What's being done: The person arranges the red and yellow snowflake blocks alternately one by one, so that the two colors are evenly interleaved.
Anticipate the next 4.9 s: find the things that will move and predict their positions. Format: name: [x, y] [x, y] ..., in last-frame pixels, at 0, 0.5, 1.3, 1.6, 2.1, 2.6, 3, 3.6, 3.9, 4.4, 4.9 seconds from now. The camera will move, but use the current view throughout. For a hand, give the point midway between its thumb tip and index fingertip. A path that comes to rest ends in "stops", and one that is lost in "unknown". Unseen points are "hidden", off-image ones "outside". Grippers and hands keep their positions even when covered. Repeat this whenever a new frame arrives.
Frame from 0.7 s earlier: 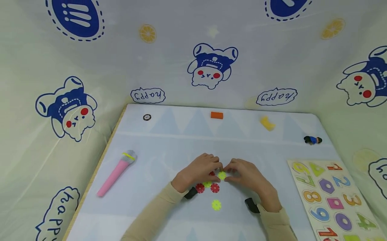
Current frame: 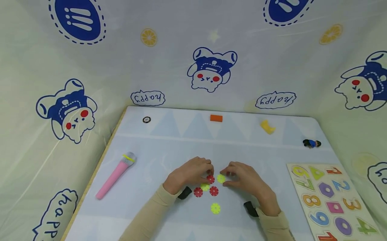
red snowflake block: [210, 179] [211, 179] [209, 178] [209, 179] [208, 179] [193, 144] stops
yellow snowflake block: [221, 179] [221, 179] [221, 179] [222, 179] [224, 180] [224, 180] [223, 176] [207, 146] [201, 143] stops
left hand: [209, 181] [212, 182] [208, 181] [208, 183] [207, 182] [193, 147] [192, 145] [192, 145] [191, 145] [192, 144] [195, 143]
right hand: [222, 182] [222, 181] [219, 183] [220, 183] [222, 183] [223, 183] [221, 179] [205, 148] [199, 145] [197, 145] [202, 152]

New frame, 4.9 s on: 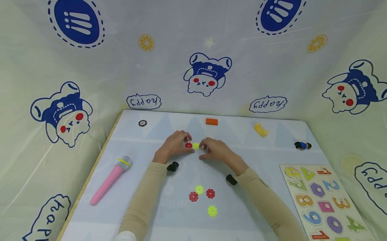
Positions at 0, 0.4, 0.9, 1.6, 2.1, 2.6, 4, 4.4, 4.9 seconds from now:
red snowflake block: [210, 193] [210, 193] [210, 194] [211, 195] [210, 194] [208, 174] [202, 147] stops
left hand: [191, 146] [195, 148] [194, 147] [194, 147] [195, 147] [195, 147] [197, 146] [202, 148] [201, 148]
right hand: [199, 154] [205, 188] [209, 198] [211, 198] [209, 197] [208, 178] [203, 151] [195, 181] [197, 194]

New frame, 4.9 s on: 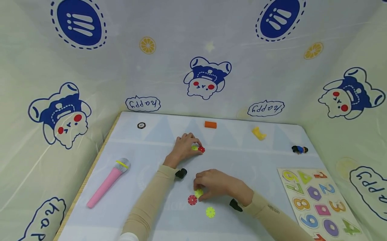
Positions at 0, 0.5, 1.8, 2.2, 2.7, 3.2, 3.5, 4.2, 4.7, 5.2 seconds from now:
yellow snowflake block: [199, 193] [201, 191] [208, 149] stops
red snowflake block: [192, 200] [192, 200] [192, 200] [192, 200] [192, 200] [193, 202] [193, 203] [195, 198] [210, 167] [217, 151]
right hand: [196, 197] [199, 194] [207, 152] [206, 152] [199, 185] [190, 207] [192, 206] [195, 200] [209, 170] [217, 153]

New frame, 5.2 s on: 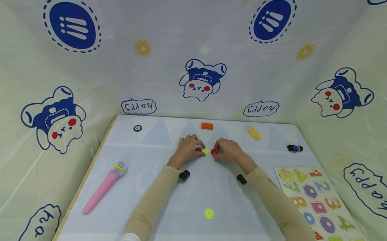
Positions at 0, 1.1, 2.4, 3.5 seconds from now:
yellow snowflake block: [209, 214] [209, 214] [209, 212] [220, 153]
right hand: [213, 154] [213, 166] [208, 213] [218, 156]

